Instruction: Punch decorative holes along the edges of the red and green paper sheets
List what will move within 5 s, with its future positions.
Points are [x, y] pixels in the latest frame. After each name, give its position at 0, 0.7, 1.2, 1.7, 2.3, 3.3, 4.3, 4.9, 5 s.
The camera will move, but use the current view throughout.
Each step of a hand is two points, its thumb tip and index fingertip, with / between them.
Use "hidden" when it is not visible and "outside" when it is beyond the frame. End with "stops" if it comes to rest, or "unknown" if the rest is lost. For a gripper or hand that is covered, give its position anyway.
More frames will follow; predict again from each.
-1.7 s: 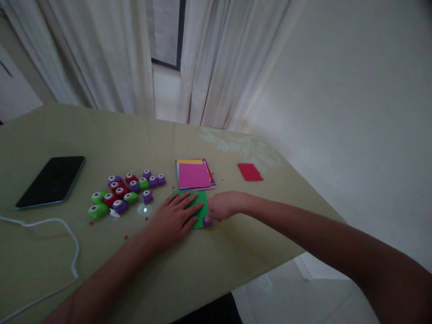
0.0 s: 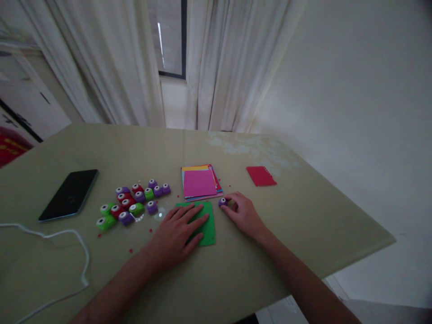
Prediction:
green paper sheet: [196, 223] [196, 223] [196, 223] [197, 228] [191, 229] [191, 215] stops
purple craft punch: [223, 202] [230, 192] stops
purple craft punch: [152, 207] [151, 206] [185, 220] [205, 208] [219, 212] [214, 211] stops
left hand: [200, 234]/[209, 216] [156, 201]/[156, 198] [192, 213]/[190, 207] [195, 219]/[196, 202] [186, 225]/[183, 216] [187, 203]/[182, 203] stops
right hand: [222, 207]/[221, 201] [228, 198]/[229, 193] [203, 215]/[205, 200] [203, 214]/[199, 205] [217, 213]/[213, 210] [212, 212]/[209, 210] [212, 213]/[209, 210] stops

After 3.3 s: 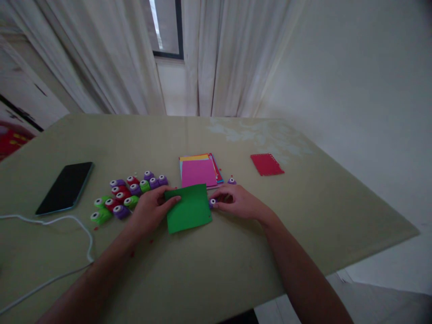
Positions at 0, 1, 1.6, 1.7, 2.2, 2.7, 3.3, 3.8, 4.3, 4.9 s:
left hand: [184, 196]/[180, 195] [183, 196]/[179, 196] [183, 196]/[178, 196] [183, 196]/[178, 196] [185, 196]/[180, 195] [191, 203]/[187, 187] [197, 217]/[199, 201] stops

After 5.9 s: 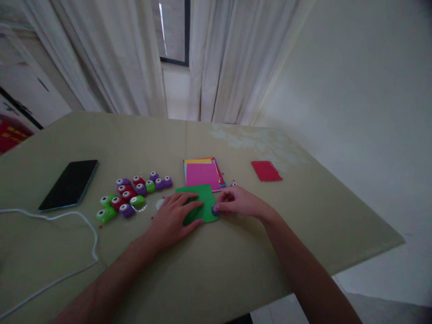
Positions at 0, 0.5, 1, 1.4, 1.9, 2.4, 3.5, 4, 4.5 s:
purple craft punch: [216, 211] [216, 211] [216, 210] [216, 211] [216, 210] [216, 209] [236, 189] [243, 182] [243, 182]
left hand: [201, 218]/[203, 204] [202, 219]/[204, 204] [202, 219]/[203, 204] [201, 219]/[204, 205] [201, 218]/[204, 205] [201, 219]/[203, 204] [201, 224]/[204, 209] [176, 194]/[177, 190] [163, 188]/[160, 179]
right hand: [213, 209]/[221, 208] [213, 212]/[223, 209] [214, 211]/[225, 210] [214, 211]/[227, 213] [213, 211]/[228, 214] [214, 202]/[225, 204] [236, 193]/[235, 188] [242, 184]/[244, 182] [243, 176]/[245, 171]

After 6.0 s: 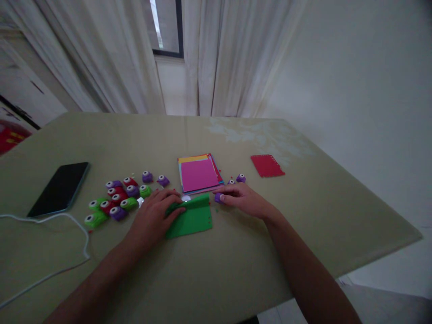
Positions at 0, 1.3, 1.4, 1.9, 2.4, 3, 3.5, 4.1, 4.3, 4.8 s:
green paper sheet: [190, 217] [187, 210] [187, 211] [185, 208] [186, 203] stops
purple craft punch: [219, 197] [217, 197] [217, 198] [216, 201] [213, 201] stops
left hand: [183, 207]/[183, 205] [182, 202]/[180, 194] [182, 202]/[182, 195] [180, 199]/[177, 188] [179, 196]/[180, 190] stops
right hand: [218, 197]/[209, 194] [217, 197]/[212, 194] [216, 200]/[211, 197] [214, 201]/[213, 200] [211, 202]/[213, 200] stops

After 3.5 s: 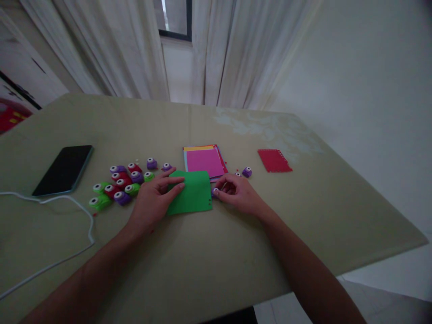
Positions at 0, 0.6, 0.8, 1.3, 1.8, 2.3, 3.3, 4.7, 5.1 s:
left hand: [184, 183]/[185, 179] [184, 183]/[185, 180] [184, 183]/[185, 180] [183, 183]/[184, 179] [183, 183]/[184, 180] [183, 183]/[184, 179] [188, 191]/[188, 178] [196, 204]/[198, 191] [197, 204]/[199, 191]
right hand: [213, 191]/[216, 190] [213, 192]/[216, 190] [213, 192]/[216, 190] [213, 192]/[216, 190] [214, 192]/[216, 190] [213, 192]/[216, 190] [211, 197]/[212, 194] [211, 197]/[211, 194] [216, 198]/[209, 200]

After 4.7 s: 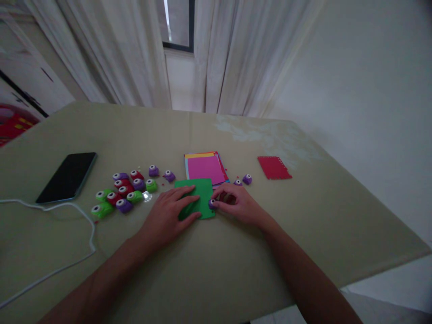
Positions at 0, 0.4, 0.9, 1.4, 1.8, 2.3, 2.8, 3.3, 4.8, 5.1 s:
green paper sheet: [194, 199] [194, 199] [194, 199] [194, 199] [194, 199] [194, 199] [194, 200] [194, 203] [194, 184] [195, 188]
purple craft punch: [213, 204] [211, 203] [212, 204] [212, 204] [211, 204] [220, 200] [229, 191] [235, 185] stops
left hand: [197, 212]/[199, 198] [198, 212]/[199, 199] [198, 212]/[200, 199] [198, 212]/[200, 199] [198, 212]/[200, 198] [196, 212]/[199, 198] [189, 201]/[181, 185] [189, 204]/[186, 198] [181, 189]/[180, 192] [179, 191]/[173, 196]
right hand: [212, 205]/[212, 202] [217, 206]/[210, 208] [218, 208]/[212, 212] [217, 208]/[213, 212] [216, 207]/[213, 208] [220, 205]/[218, 202] [227, 194]/[225, 191] [232, 187]/[230, 184] [199, 207]/[198, 215] [201, 211]/[201, 219]

